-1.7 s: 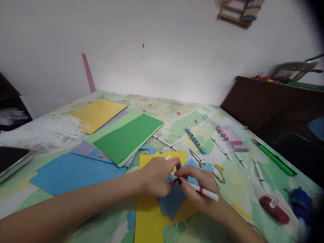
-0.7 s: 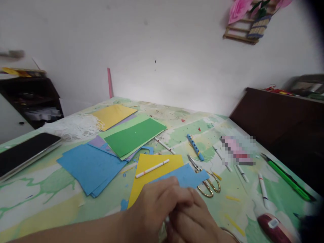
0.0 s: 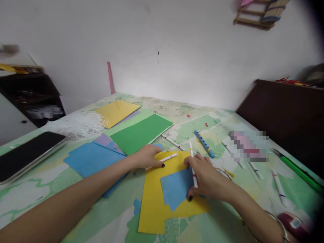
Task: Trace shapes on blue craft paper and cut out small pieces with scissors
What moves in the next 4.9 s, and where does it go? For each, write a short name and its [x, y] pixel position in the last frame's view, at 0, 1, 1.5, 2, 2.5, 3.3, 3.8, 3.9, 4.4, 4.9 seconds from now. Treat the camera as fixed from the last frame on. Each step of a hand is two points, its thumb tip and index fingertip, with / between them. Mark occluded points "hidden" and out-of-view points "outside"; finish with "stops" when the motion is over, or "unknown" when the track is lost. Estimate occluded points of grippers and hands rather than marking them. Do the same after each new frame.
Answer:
white marker with yellow tip and red band: [193, 165] [238, 150] [224, 163] [215, 167] [204, 169] [193, 164] [193, 163] [190, 161] [186, 166] [186, 168]
notched blue paper piece: [181, 186] [225, 161] [224, 183] [218, 189] [206, 188] [185, 182] [184, 181] [183, 179] [191, 177] [191, 177]
bright yellow paper sheet: [159, 192] [143, 136] stops
white capped marker with orange band: [165, 159] [134, 128] [130, 128] stops
small blue flower-shaped cutout: [137, 206] [137, 206] [137, 206] [137, 206] [137, 206] [137, 206] [137, 214] [148, 200] [171, 168] [171, 170]
left hand: [164, 164]/[159, 160] [132, 130]/[130, 126] [148, 151]/[148, 152] [144, 204]/[146, 214] [132, 218]/[143, 216] [127, 218]/[140, 202] [135, 211]/[134, 215] [145, 194]/[144, 204] [167, 170]/[172, 171] [169, 179]/[173, 171]
right hand: [189, 198]/[187, 170] [226, 153]/[224, 145] [224, 167]/[218, 164] [221, 172]/[211, 174] [209, 173]/[199, 173] [197, 172]/[185, 169] [195, 170]/[184, 166] [191, 167]/[182, 164] [175, 169]/[180, 166] [174, 170]/[179, 167]

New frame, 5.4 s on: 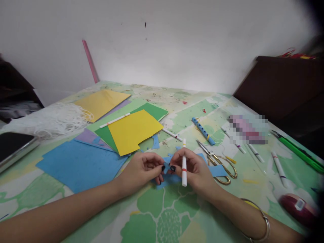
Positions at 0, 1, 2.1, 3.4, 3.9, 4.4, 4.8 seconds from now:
white marker with yellow tip and red band: [184, 164] [182, 166] [183, 163] [185, 166] [185, 166] [182, 164] [198, 156]
notched blue paper piece: [191, 170] [191, 170] [191, 170] [191, 170] [191, 170] [191, 170] [183, 170]
small blue flower-shaped cutout: [168, 167] [166, 171] [166, 167] [166, 169] [166, 168] [166, 167] [160, 158]
left hand: [166, 168]/[166, 167] [169, 172]/[169, 174] [170, 173]/[171, 163] [167, 173]/[166, 176] [165, 173]/[161, 177] [168, 170]/[164, 169] [160, 160]/[162, 157]
right hand: [172, 169]/[175, 163] [171, 173]/[169, 167] [170, 170]/[173, 163] [173, 170]/[174, 168] [172, 169]/[173, 167] [171, 170]/[171, 167] [186, 170]/[191, 159]

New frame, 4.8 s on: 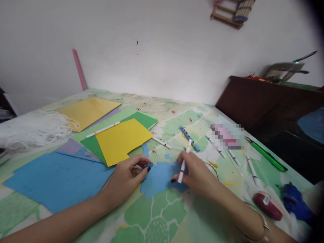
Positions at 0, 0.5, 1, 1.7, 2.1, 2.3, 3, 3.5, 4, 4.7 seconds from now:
white marker with yellow tip and red band: [185, 162] [188, 160] [184, 160] [183, 159] [184, 163] [185, 169] [184, 149] [190, 170] [182, 188] [194, 172]
notched blue paper piece: [171, 177] [171, 176] [170, 177] [170, 178] [170, 177] [171, 179] [167, 159] [159, 162] [156, 155] [160, 157]
bright yellow paper sheet: [122, 140] [122, 140] [122, 140] [122, 140] [118, 132] [115, 128] [118, 135] [117, 140] stops
small blue flower-shaped cutout: [149, 165] [141, 160] [136, 161] hidden hidden hidden hidden hidden [133, 164] [133, 164]
left hand: [149, 168]/[152, 165] [140, 162]/[144, 160] [135, 161]/[140, 163] [130, 155]/[134, 156] [120, 154]/[129, 154] [115, 148]/[121, 148] [126, 160]/[130, 162] [141, 168]/[148, 155] [150, 193]/[152, 203] [170, 223]/[172, 218]
right hand: [174, 177]/[179, 165] [184, 182]/[185, 165] [182, 183]/[182, 165] [184, 190]/[181, 166] [185, 191]/[181, 169] [187, 193]/[181, 172] [175, 157]/[177, 147] [177, 158]/[176, 178] [165, 179]/[165, 199] [172, 174]/[172, 173]

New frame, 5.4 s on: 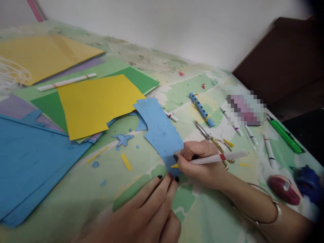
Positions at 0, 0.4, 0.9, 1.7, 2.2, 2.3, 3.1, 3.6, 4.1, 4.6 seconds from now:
white marker with yellow tip and red band: [211, 159] [211, 160] [212, 160] [211, 162] [212, 163] [213, 162] [213, 163] [214, 162] [216, 152] [211, 158]
right hand: [178, 158]/[197, 165] [177, 159]/[196, 168] [177, 160]/[198, 168] [174, 163]/[194, 168] [177, 164]/[197, 169] [178, 163]/[197, 169] [178, 166]/[200, 172] [178, 165]/[201, 171] [182, 153]/[201, 161] [175, 161]/[196, 168]

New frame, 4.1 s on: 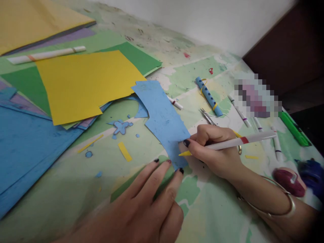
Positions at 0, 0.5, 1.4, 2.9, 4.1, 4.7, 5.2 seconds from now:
white marker with yellow tip and red band: [230, 143] [225, 150] [227, 150] [232, 150] stops
right hand: [188, 143]/[211, 153] [180, 151]/[204, 160] [184, 149]/[208, 157] [188, 153]/[213, 161] [186, 152]/[209, 162] [185, 151]/[209, 162] [187, 155]/[213, 160]

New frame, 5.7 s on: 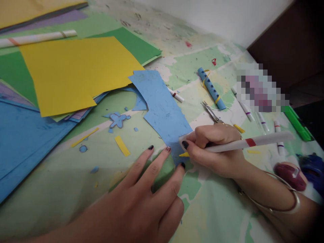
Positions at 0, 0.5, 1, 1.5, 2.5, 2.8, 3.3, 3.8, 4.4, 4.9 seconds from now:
white marker with yellow tip and red band: [236, 145] [239, 140] [234, 147] [234, 150] [239, 127] [226, 141] [228, 141] [225, 143] [229, 141] [231, 140]
right hand: [187, 146]/[214, 153] [189, 144]/[216, 152] [184, 148]/[210, 159] [185, 151]/[211, 161] [191, 123]/[209, 134] [189, 140]/[204, 149] [191, 139]/[212, 152] [187, 142]/[211, 153] [191, 140]/[216, 151] [191, 138]/[216, 150]

